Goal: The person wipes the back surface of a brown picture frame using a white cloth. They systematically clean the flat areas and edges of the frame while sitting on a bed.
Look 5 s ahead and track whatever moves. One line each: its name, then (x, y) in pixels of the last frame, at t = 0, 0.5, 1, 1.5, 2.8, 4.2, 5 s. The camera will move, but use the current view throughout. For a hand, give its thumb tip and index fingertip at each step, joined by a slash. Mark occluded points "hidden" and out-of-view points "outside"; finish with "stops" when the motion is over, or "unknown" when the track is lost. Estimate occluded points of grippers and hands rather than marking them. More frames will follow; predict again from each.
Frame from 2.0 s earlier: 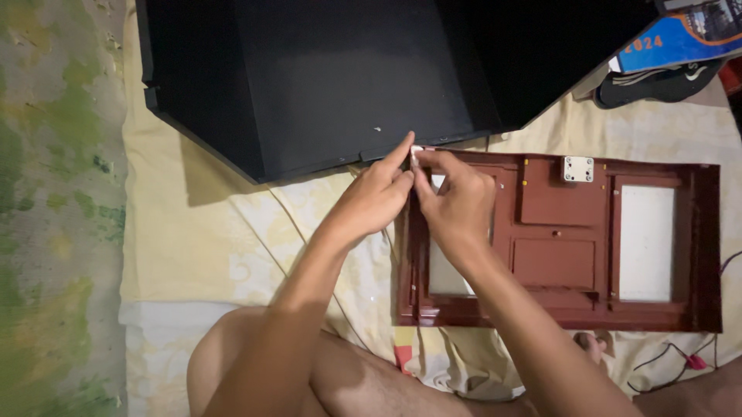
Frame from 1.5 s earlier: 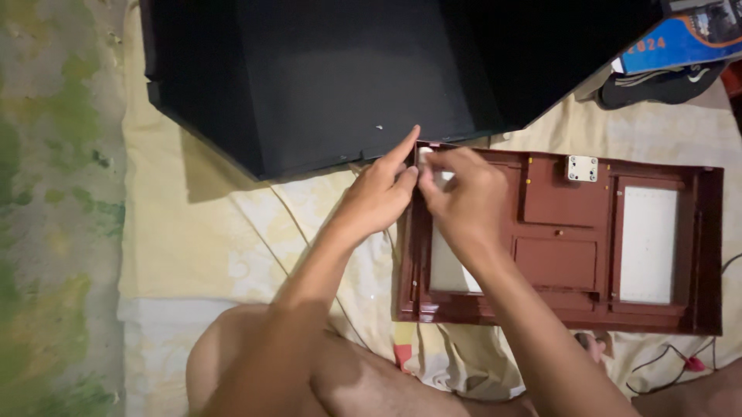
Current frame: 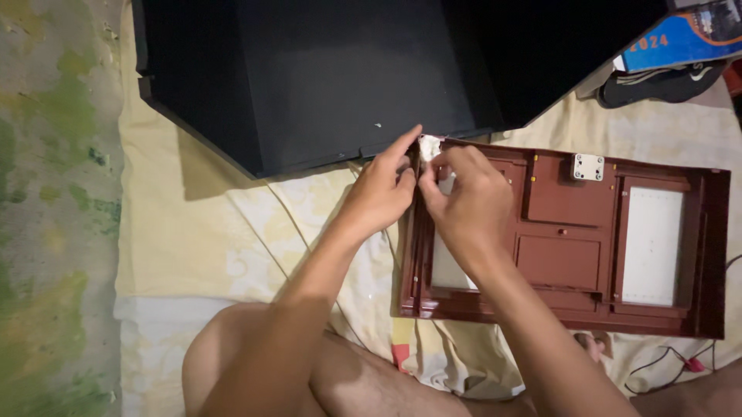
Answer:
small white cloth: (429, 148) (428, 148) (442, 159) (430, 178) (441, 159) (435, 175) (436, 179)
left hand: (411, 168)/(417, 124) (411, 171)/(420, 125) (411, 165)/(405, 133) (419, 200)/(428, 166) (426, 214)/(421, 151) (424, 212)/(421, 151) (424, 228)/(421, 146)
right hand: (428, 169)/(439, 168) (432, 173)/(430, 136) (443, 170)/(446, 154) (428, 201)/(429, 181) (437, 171)/(448, 160) (435, 177)/(444, 175) (436, 173)/(444, 173)

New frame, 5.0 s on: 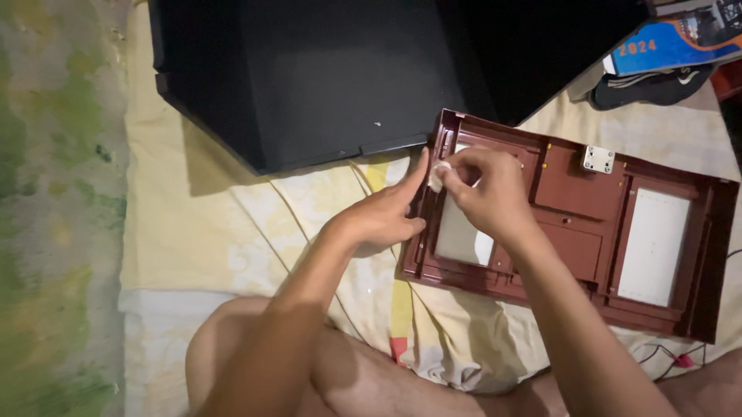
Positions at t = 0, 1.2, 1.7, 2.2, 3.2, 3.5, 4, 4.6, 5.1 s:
small white cloth: (438, 175) (434, 188) (430, 196) (429, 198) (432, 185) (428, 203) (432, 186) (434, 217) (428, 210)
left hand: (425, 223)/(423, 143) (421, 234)/(428, 161) (421, 233)/(428, 164) (421, 230)/(421, 164) (423, 232)/(416, 165) (420, 231)/(419, 165) (420, 233)/(417, 167) (410, 264)/(407, 174) (402, 275)/(411, 174)
right hand: (438, 168)/(445, 169) (435, 196)/(436, 186) (431, 199)/(436, 196) (434, 207)/(436, 200) (434, 191)/(440, 191) (432, 207)/(432, 203) (435, 192)/(435, 183) (437, 221)/(442, 211) (430, 219)/(434, 205)

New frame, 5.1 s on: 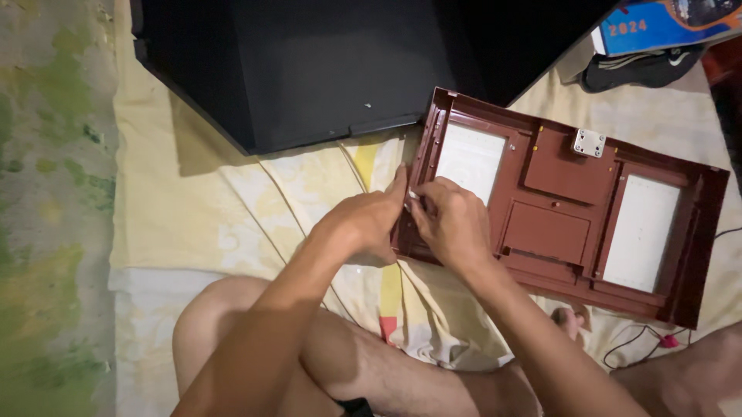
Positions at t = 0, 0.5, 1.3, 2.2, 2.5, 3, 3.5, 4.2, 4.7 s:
small white cloth: (413, 196) (411, 215) (410, 212) (409, 212) (411, 197) (413, 194) (413, 197) (446, 191) (443, 190)
left hand: (387, 261)/(396, 160) (385, 262)/(398, 161) (385, 259)/(396, 161) (386, 262)/(395, 166) (389, 264)/(395, 165) (392, 263)/(395, 165) (390, 263)/(394, 166) (440, 210)/(441, 175) (439, 188)/(436, 179)
right hand: (415, 205)/(418, 191) (414, 221)/(417, 214) (414, 218)/(418, 208) (409, 217)/(412, 209) (415, 203)/(421, 193) (412, 208)/(419, 190) (418, 206)/(419, 190) (455, 195)/(456, 178) (441, 210)/(448, 182)

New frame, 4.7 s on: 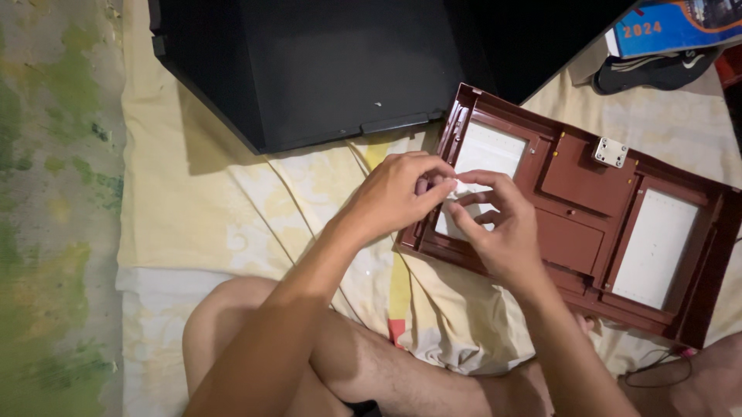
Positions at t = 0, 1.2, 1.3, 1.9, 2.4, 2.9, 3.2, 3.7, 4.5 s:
left hand: (454, 186)/(451, 177) (445, 177)/(441, 181) (449, 176)/(445, 180) (447, 172)/(446, 171) (470, 189)/(454, 184) (452, 158)/(456, 166) (446, 156)/(453, 163) (443, 156)/(435, 142) (461, 177)/(453, 170)
right hand: (454, 208)/(462, 181) (452, 198)/(461, 181) (454, 201)/(464, 179) (458, 204)/(466, 187) (456, 204)/(468, 190) (469, 194)/(480, 184) (472, 194)/(472, 180) (464, 198)/(476, 167) (472, 184)/(478, 174)

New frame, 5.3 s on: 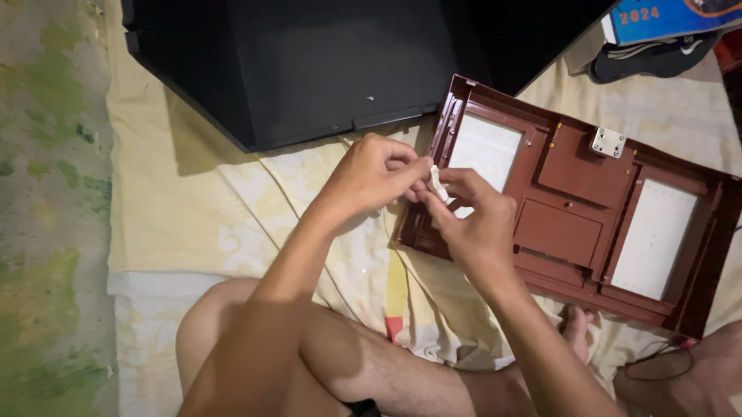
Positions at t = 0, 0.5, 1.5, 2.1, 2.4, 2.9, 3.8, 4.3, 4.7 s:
small white cloth: (437, 184) (427, 190) (412, 198) (421, 183) (426, 201) (418, 202) (409, 209) stops
left hand: (431, 161)/(427, 180) (401, 192)/(408, 181) (401, 184)/(397, 196) (399, 240)/(415, 160) (397, 231)/(418, 152) (401, 235)/(423, 156) (395, 227)/(421, 153) (392, 227)/(416, 161) (394, 224)/(416, 160)
right hand: (426, 193)/(438, 174) (419, 195)/(427, 178) (414, 205)/(420, 198) (424, 192)/(430, 184) (432, 201)/(438, 194) (420, 208)/(426, 201) (414, 215)/(418, 205) (413, 211)/(415, 200) (414, 209)/(412, 201)

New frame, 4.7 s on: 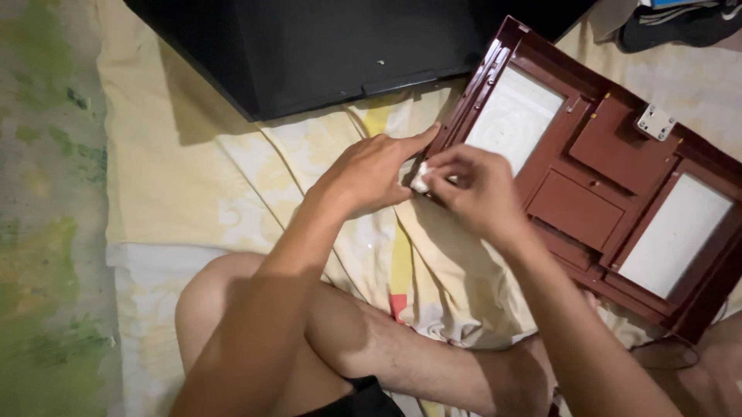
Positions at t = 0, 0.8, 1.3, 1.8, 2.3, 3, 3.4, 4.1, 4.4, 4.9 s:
small white cloth: (421, 177) (442, 174) (440, 195) (434, 199) (425, 196) (420, 196) (447, 211) (422, 200) (435, 204) (427, 194)
left hand: (402, 191)/(433, 122) (406, 193)/(433, 116) (419, 191)/(439, 115) (419, 203)/(434, 110) (423, 203)/(434, 111) (414, 207)/(434, 114) stops
right hand: (426, 176)/(425, 167) (456, 179)/(454, 168) (457, 207)/(444, 183) (452, 210)/(441, 192) (438, 196)/(444, 189) (435, 200)/(435, 190) (455, 216)/(449, 206) (430, 199)/(426, 191) (450, 210)/(445, 203) (438, 200)/(438, 193)

